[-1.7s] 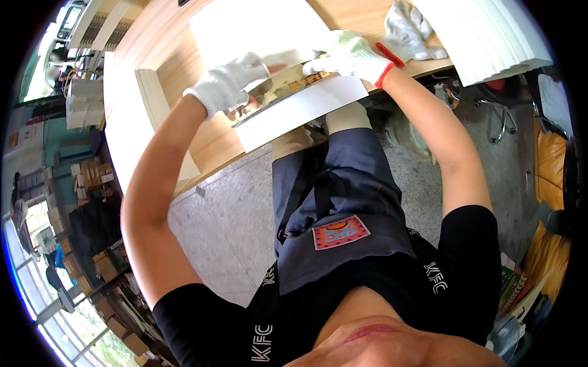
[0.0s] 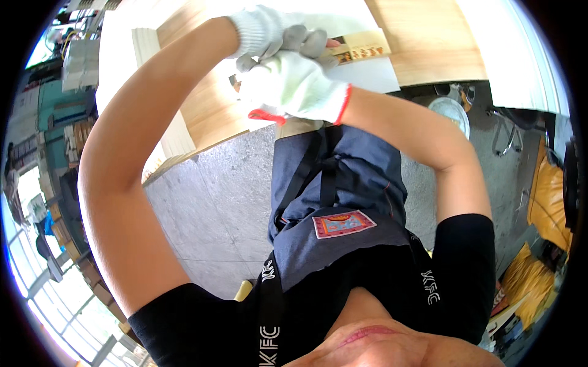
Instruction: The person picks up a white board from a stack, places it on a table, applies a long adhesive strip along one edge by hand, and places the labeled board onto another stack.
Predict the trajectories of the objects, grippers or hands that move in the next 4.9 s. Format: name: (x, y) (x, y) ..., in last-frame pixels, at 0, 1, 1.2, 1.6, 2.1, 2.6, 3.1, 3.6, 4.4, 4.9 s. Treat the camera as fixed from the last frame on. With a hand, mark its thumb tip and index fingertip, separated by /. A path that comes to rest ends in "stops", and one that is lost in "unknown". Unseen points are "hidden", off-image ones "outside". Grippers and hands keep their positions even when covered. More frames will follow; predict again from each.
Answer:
white board with printed edge: (322, 14) (322, 14) (322, 14) outside outside (129, 104) (131, 124) (115, 108) stops
long printed adhesive strip: (329, 53) (318, 47) (318, 47) (314, 44) (308, 27) (156, 124) (149, 148) (133, 177) stops
loose work glove with red cuff: (292, 48) (456, 37) stops
left hand: (287, 61)/(313, 42) (332, 59)/(329, 42) (305, 100)/(303, 82) (264, 64)/(266, 60) (235, 55)/(236, 48) (107, 180)/(114, 170) (121, 169)/(124, 163) (161, 154)/(144, 179) (376, 160)/(379, 46) unknown
right hand: (276, 84)/(268, 73) (375, 43)/(353, 34) (384, 39)/(365, 34) (394, 31)/(371, 22) outside (187, 10)/(180, 15) (158, 69)/(176, 55) (146, 119)/(142, 105) (266, 78)/(253, 53) (388, 129)/(379, 110)

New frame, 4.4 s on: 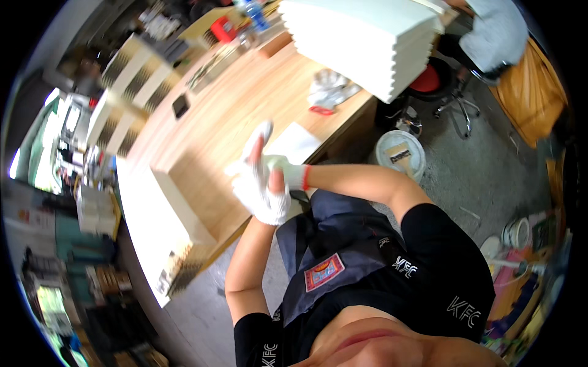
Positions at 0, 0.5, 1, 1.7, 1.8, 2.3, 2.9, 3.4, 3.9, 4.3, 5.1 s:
plain white board: (367, 14) (367, 6) (372, 2) (362, 4) (367, 3) (358, 6) (290, 64) (245, 149) (250, 153) stops
left hand: (280, 168)/(257, 132) (351, 55)/(353, 43) (337, 3)/(352, 13) (360, 25)/(342, 35) (358, 23)/(346, 33) (331, 15)/(334, 18) (198, 108)/(209, 104) (215, 190)/(214, 182) (253, 210)/(232, 203) (254, 215)/(235, 207) (255, 215)/(233, 202)
right hand: (243, 183)/(231, 172) (324, 175)/(316, 170) (334, 188)/(325, 185) (400, 73)/(397, 50) (391, 59)/(390, 35) (408, 41)/(404, 25) (359, 34)/(338, 47) (280, 117)/(283, 122) (309, 145)/(301, 119) (314, 149)/(303, 122) (312, 152)/(302, 123)

